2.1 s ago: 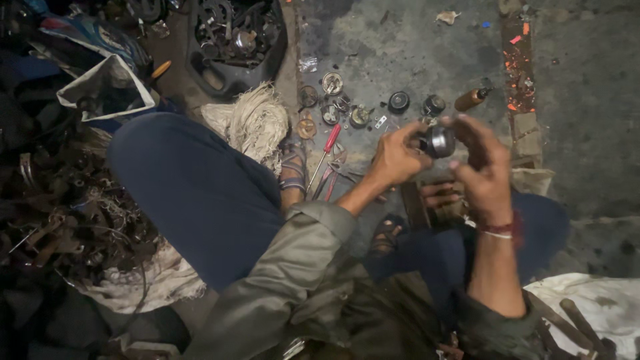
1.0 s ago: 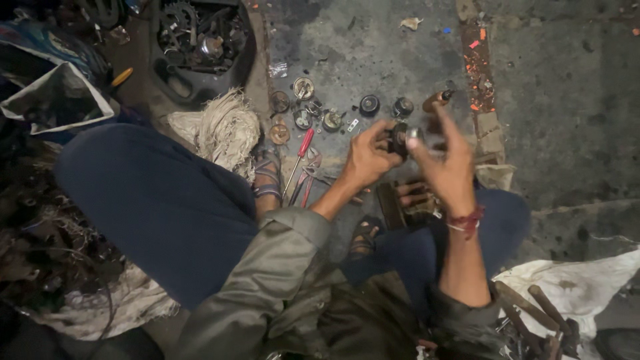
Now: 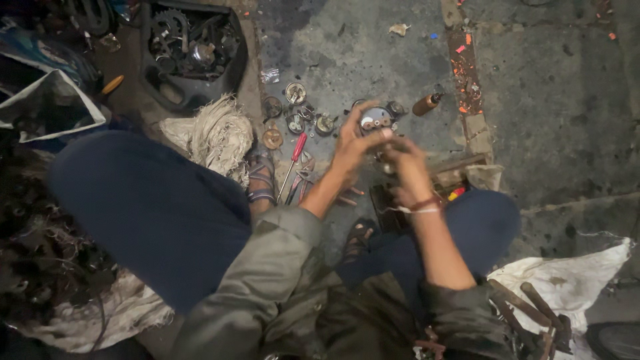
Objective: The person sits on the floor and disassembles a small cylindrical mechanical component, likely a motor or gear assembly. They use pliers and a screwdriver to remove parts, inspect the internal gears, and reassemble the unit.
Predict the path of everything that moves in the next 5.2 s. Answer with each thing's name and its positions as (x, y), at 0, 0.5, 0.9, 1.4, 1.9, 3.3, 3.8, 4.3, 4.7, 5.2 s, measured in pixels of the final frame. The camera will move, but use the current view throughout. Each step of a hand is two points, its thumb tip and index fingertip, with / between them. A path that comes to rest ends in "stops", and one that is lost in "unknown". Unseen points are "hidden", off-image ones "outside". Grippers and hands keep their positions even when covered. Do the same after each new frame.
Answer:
round black bell base with gears and lever: (374, 123) (164, 65) (137, 56) (230, 66) (346, 105) (364, 133) (359, 146) (357, 143) stops
shiny metal bell dome: (388, 158) hidden hidden hidden (330, 155) stops
small flat metal plate with holes: hidden hidden hidden (290, 138) (347, 100) (366, 134) (365, 148) (363, 142) stops
left hand: (385, 136)/(375, 105) (145, 59)/(118, 24) (124, 38)/outside (211, 36)/(224, 37) (326, 106)/(320, 75) (370, 158)/(371, 97) (360, 174)/(377, 117) (359, 171)/(375, 111) stops
right hand: (387, 149)/(388, 139) (318, 178)/(324, 171) (303, 153)/(307, 136) (289, 147)/(292, 125) (332, 126)/(359, 88) (383, 145)/(389, 104) (385, 166)/(381, 120) (385, 160)/(378, 117) stops

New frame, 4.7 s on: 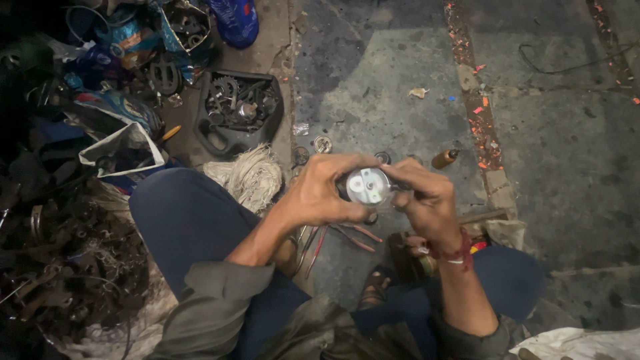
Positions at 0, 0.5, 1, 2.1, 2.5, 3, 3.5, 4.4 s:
round black bell base with gears and lever: (365, 187) (365, 188) (363, 187) (371, 180) (373, 191) (377, 198) (406, 176) (382, 180)
small flat metal plate with holes: (370, 186) (370, 187) (368, 186) (374, 182) (375, 191) (380, 198) (407, 171) hidden
left hand: (366, 213)/(376, 165) (366, 213)/(377, 167) (366, 214)/(376, 166) (363, 190)/(370, 172) (354, 199)/(358, 186) (373, 199)/(358, 198) (344, 165)/(347, 175) (353, 164)/(359, 167)
right hand: (389, 202)/(382, 167) (390, 205)/(382, 170) (389, 210)/(381, 169) (377, 197)/(375, 168) (373, 213)/(373, 177) (400, 185)/(375, 193) (429, 164)/(397, 167) (385, 170)/(387, 166)

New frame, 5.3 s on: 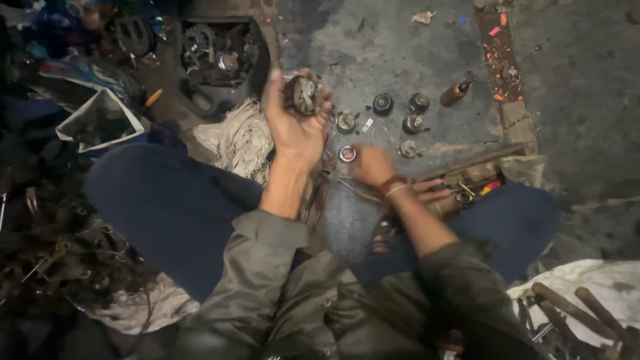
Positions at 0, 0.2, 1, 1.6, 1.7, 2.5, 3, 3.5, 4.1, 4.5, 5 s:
round black bell base with gears and lever: (303, 96) (317, 101) (340, 76) (352, 105) (354, 107) (375, 140) (374, 151) (384, 149) (397, 153) (381, 140) (362, 124)
red-handled pliers: (355, 186) (345, 181) (367, 179) (387, 172) (385, 172) (382, 204) (369, 220) (374, 211) (365, 205) (385, 198) (364, 199)
small flat metal plate with holes: (305, 95) (321, 99) (340, 107) (358, 114) (358, 116) (375, 149) (374, 155) (383, 158) (375, 144) (370, 136) (364, 126)
left hand: (279, 75)/(306, 73) (297, 88)/(324, 81) (347, 77)/(344, 41) (321, 95)/(369, 84) (334, 104)/(371, 89) (370, 113)/(390, 139) (354, 108)/(395, 153) (367, 129)/(408, 155) (408, 132)/(401, 155) (410, 117)/(388, 150) (331, 85)/(381, 114)
right hand: (356, 160)/(358, 148) (352, 184)/(349, 177) (390, 223)/(380, 197) (400, 217)/(404, 160) (399, 221)/(403, 164) (416, 254)/(390, 232) (395, 280)/(382, 230) (411, 287)/(395, 225) (411, 279)/(376, 224) (405, 242)/(422, 195) (404, 260)/(382, 210)

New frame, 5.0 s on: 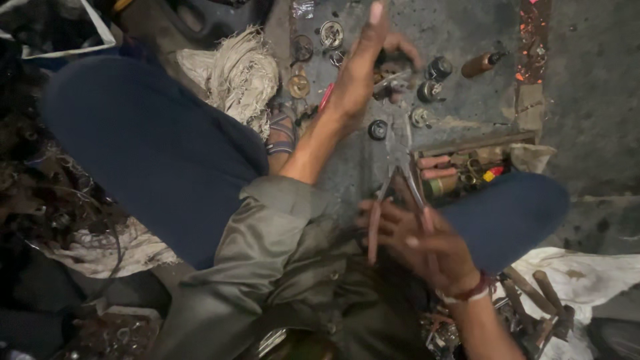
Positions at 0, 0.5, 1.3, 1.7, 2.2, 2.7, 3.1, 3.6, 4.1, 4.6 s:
round black bell base with gears and lever: (390, 78) (401, 98) (388, 69) (383, 56) (411, 67) (430, 80) (432, 76) (430, 73) (433, 65) (434, 68)
red-handled pliers: (400, 178) (398, 195) (426, 163) (348, 156) (320, 139) stops
small flat metal plate with holes: (392, 81) (401, 112) (391, 80) (386, 66) (426, 76) (431, 76) (435, 75) (441, 75) (445, 76) (446, 76)
left hand: (365, 17)/(411, 67) (359, 61)/(435, 98) (413, 30)/(409, 73) (352, 7)/(403, 34) (401, 79)/(436, 64) (445, 95)/(457, 71) (443, 87)/(454, 61) (435, 87)/(448, 60) (425, 76)/(447, 54) (430, 79)/(449, 56)
right hand: (415, 243)/(390, 183) (426, 285)/(390, 202) (412, 212)/(433, 151) (347, 170)/(352, 160) (438, 104)/(410, 120) (434, 112)/(439, 106) (444, 106)/(451, 101) (464, 92)/(452, 100) (467, 82)/(450, 94) (474, 78)/(453, 94)

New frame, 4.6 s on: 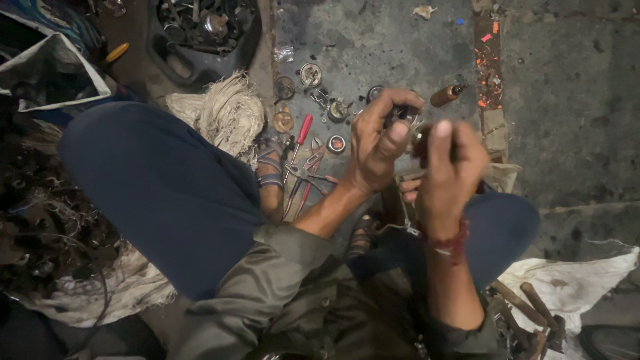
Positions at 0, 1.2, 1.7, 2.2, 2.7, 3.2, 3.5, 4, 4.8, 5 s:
round black bell base with gears and lever: (402, 117) (401, 117) (399, 117) (399, 116) (402, 117) (401, 129) (403, 124) (376, 120) (339, 104) (336, 101)
small flat metal plate with holes: (413, 123) (406, 117) (403, 120) (404, 120) (412, 120) (409, 125) (418, 124) (432, 122) (394, 134) (384, 131)
left hand: (399, 127)/(414, 106) (383, 105)/(407, 99) (381, 111)/(403, 102) (378, 106)/(405, 102) (397, 125)/(413, 105) (406, 101)/(413, 101) (415, 115)/(414, 111) (373, 79)/(403, 103) (312, 65)/(361, 82) (307, 64)/(353, 77)
right hand: (437, 123)/(422, 136) (412, 136)/(427, 115) (413, 130)/(411, 135) (413, 132)/(408, 130) (411, 130)/(405, 132) (412, 133)/(407, 134) (419, 130)/(411, 135) (436, 129)/(436, 136) (404, 130)/(392, 137) (388, 127)/(386, 135)

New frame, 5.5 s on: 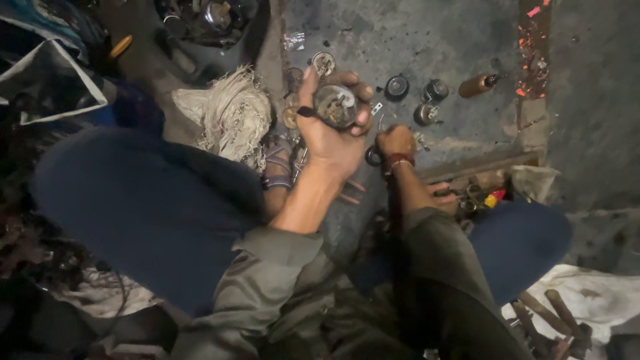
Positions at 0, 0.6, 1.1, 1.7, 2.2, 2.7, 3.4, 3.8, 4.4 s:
round black bell base with gears and lever: (335, 106) (330, 101) (245, 93) (212, 90) (135, 97) (150, 97) (165, 108) (181, 105) (265, 155)
small flat metal plate with holes: (388, 131) (370, 132) stops
left hand: (307, 71)/(348, 80) (297, 64)/(343, 72) (187, 51)/(253, 55) (141, 54)/(219, 60) (46, 81)/(136, 75) (71, 73)/(153, 71) (67, 74)/(151, 63) (85, 75)/(173, 64) (182, 149)/(283, 110)
right hand: (381, 134)/(387, 136) (401, 118)/(399, 119) (360, 137)/(364, 128) (356, 139)/(359, 136) (343, 160)/(346, 156) (343, 167)/(343, 163) (341, 156)/(343, 154) (339, 158)/(339, 155) (332, 157)/(336, 153)

